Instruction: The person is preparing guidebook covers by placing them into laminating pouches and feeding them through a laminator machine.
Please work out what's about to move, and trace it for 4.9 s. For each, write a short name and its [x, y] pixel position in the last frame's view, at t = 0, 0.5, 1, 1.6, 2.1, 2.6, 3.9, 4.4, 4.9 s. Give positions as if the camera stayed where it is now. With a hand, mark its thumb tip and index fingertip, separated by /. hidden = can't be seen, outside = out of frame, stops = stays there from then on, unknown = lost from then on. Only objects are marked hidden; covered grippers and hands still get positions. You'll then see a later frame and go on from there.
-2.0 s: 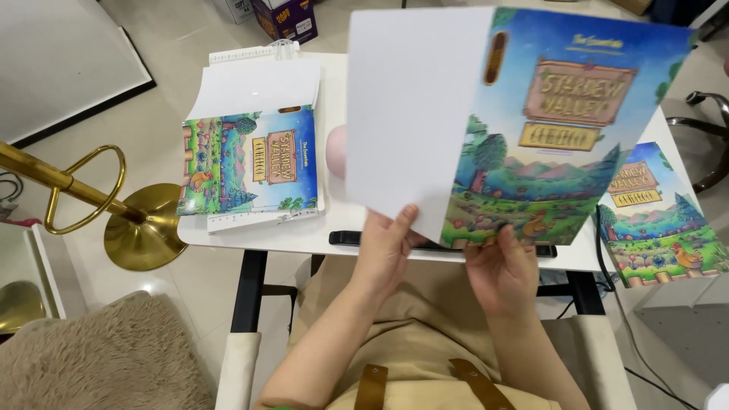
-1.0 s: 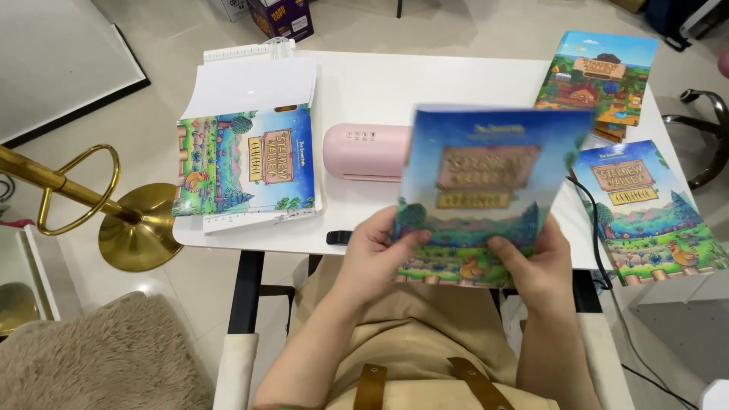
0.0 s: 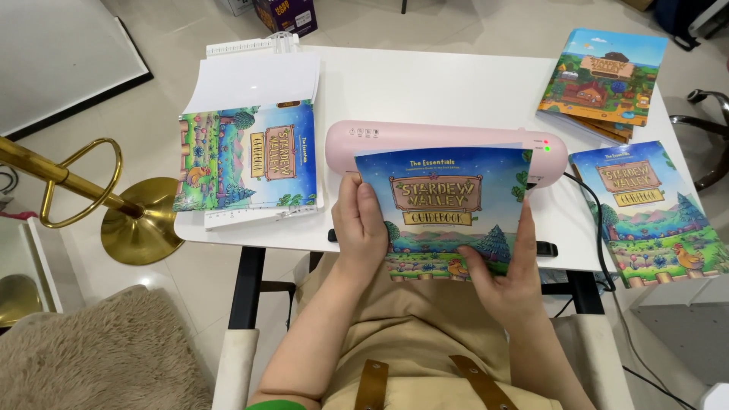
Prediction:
Stardew Valley guidebook cover with white back: [444, 213] [417, 201] [416, 202] [364, 230] [391, 223] [495, 182] [498, 194] [579, 185] [486, 131]
left hand: [361, 185]/[375, 195] [369, 177]/[370, 188] [354, 178]/[365, 186] [359, 175]/[384, 184] [410, 153]/[421, 169] [405, 199]/[410, 227] [409, 200]/[387, 225] [379, 205]/[413, 226] [335, 156]/[336, 151]
right hand: [464, 246]/[524, 205] [420, 310]/[427, 249] [419, 320]/[421, 246] [465, 225]/[476, 185] [468, 219]/[484, 180] [529, 211]/[567, 180] [595, 222]/[561, 188] [654, 240]/[648, 175] [520, 236]/[519, 201]

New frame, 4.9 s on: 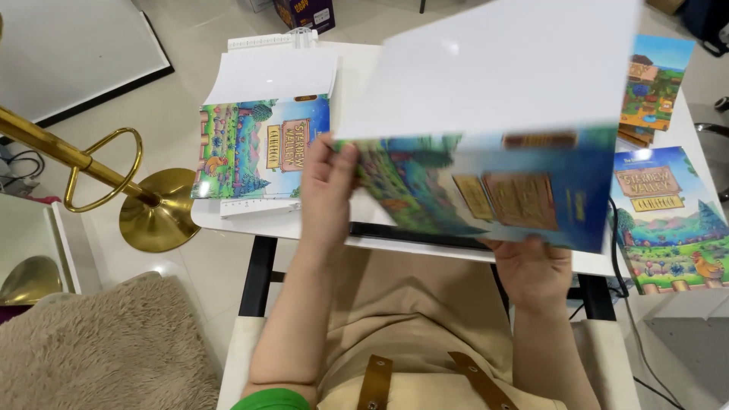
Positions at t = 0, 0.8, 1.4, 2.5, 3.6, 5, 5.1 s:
Stardew Valley guidebook cover with white back: [501, 131] [255, 130] [261, 129] [266, 124] stops
Stardew Valley guidebook cover with white back: [666, 219] [666, 219] [654, 218] [670, 225] [473, 235] [432, 260] [432, 257]
left hand: [348, 151]/[349, 146] [186, 120]/[174, 115] [220, 113]/[186, 105] [523, 273]/[532, 211] [394, 240]/[381, 205] [363, 268]/[363, 255] [362, 262]/[362, 250]
right hand: [532, 238]/[532, 203] [667, 242]/outside [684, 261]/outside outside [543, 275]/[592, 211] [498, 289]/[504, 259] [499, 284]/[504, 260]

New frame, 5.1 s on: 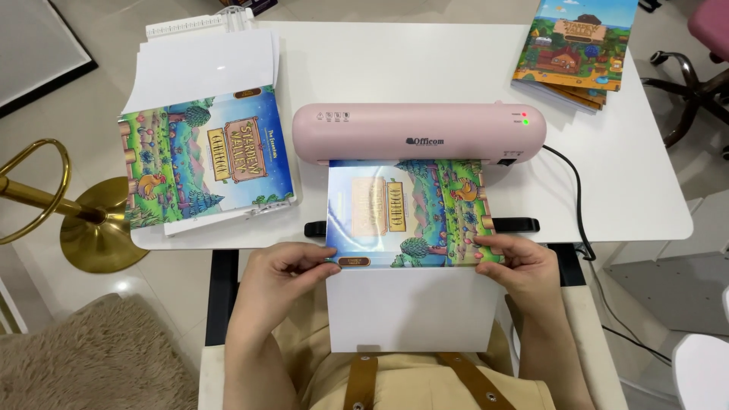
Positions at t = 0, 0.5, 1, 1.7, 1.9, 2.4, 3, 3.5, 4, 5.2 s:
Stardew Valley guidebook cover with white back: [410, 256] [409, 252] [409, 247] [408, 240] [407, 240] [408, 238] [406, 227] [406, 228] [406, 227] [405, 222]
left hand: [337, 268]/[335, 255] [335, 261]/[332, 239] [332, 251]/[329, 232] [334, 243]/[329, 224] [335, 241]/[329, 223] [334, 236]/[328, 224] [342, 236]/[336, 217] [340, 226]/[334, 218] [341, 221]/[336, 219] [344, 229]/[336, 213]
right hand: [479, 268]/[480, 243] [473, 256]/[479, 235] [471, 249]/[479, 228] [467, 242]/[474, 223] [466, 241]/[474, 223] [457, 246]/[469, 222] [463, 236]/[471, 220] [469, 229]/[475, 222] [467, 225]/[473, 222] [477, 226]/[480, 211]

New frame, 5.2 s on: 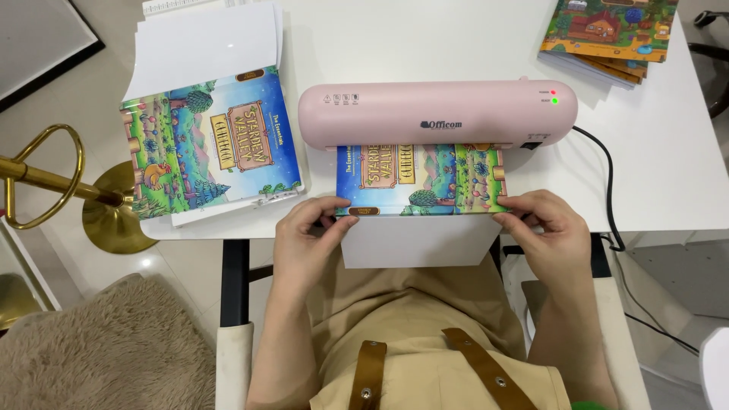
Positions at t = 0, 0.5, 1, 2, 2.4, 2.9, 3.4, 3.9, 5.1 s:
Stardew Valley guidebook cover with white back: [420, 212] [421, 207] [421, 207] [419, 205] [418, 204] [417, 209] [418, 207] [419, 210] [427, 227]
left hand: [357, 220]/[347, 203] [354, 209]/[348, 191] [356, 204]/[350, 197] [351, 199]/[347, 196] [350, 197]/[346, 194] [352, 205]/[348, 194] [359, 206]/[347, 188] [408, 206]/[406, 189] [328, 219]/[343, 199]
right hand: [498, 214]/[502, 198] [504, 203]/[507, 192] [494, 197]/[502, 192] [490, 193]/[496, 187] [490, 191]/[492, 184] [484, 205]/[491, 188] [470, 207]/[477, 180] [473, 200]/[479, 182] [524, 189]/[510, 184]

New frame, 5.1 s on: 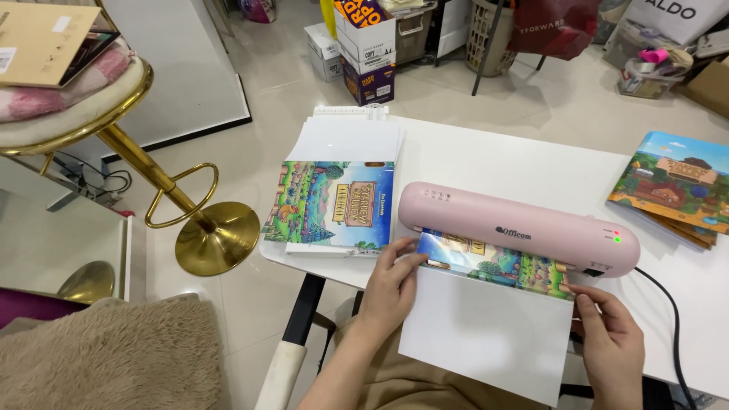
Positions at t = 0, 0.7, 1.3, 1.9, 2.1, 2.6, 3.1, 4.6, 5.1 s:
Stardew Valley guidebook cover with white back: [490, 302] [501, 297] [521, 247] [511, 255] [507, 259] [494, 262] [488, 279] [489, 273] [491, 268]
left hand: [411, 267]/[427, 255] [435, 271]/[436, 258] [439, 251]/[435, 252] [438, 257]/[403, 267] [438, 261]/[403, 269] [433, 261]/[431, 265] [433, 270]/[433, 260] [433, 265]/[431, 252] [439, 272]/[439, 264]
right hand: [585, 297]/[572, 290] [562, 313]/[562, 289] [553, 284]/[552, 280] [540, 296]/[546, 286] [540, 296]/[546, 280] [539, 293]/[546, 292] [539, 308]/[543, 295] [535, 300]/[538, 286] [536, 298]/[540, 284]

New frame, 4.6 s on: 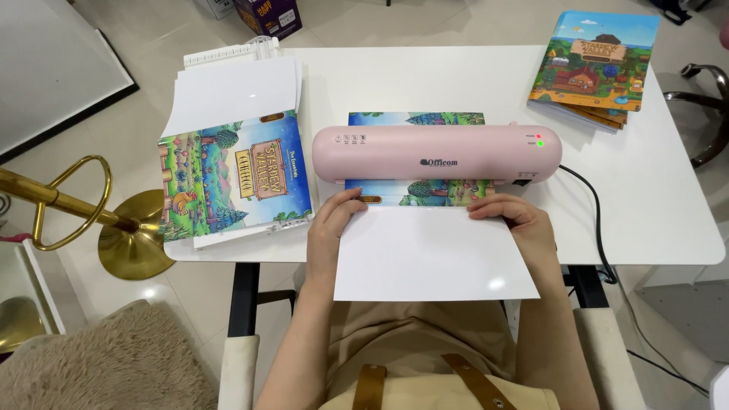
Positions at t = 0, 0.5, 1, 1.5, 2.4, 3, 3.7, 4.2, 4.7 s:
Stardew Valley guidebook cover with white back: [424, 216] [423, 213] [423, 207] [424, 205] [424, 206] [423, 205] [424, 205] [423, 204] [420, 200]
left hand: [367, 222]/[361, 208] [369, 234]/[367, 226] [356, 220]/[362, 221] [372, 273]/[363, 237] [343, 299]/[357, 259] [345, 313]/[336, 199] [371, 321]/[331, 191] [379, 316]/[337, 193] [376, 292]/[339, 194]
right hand: [473, 231]/[473, 217] [473, 230]/[475, 214] [489, 225]/[494, 214] [490, 238]/[494, 225] [498, 266]/[504, 257] [509, 314]/[505, 209] [482, 310]/[496, 214] [475, 299]/[502, 208] [481, 286]/[497, 207]

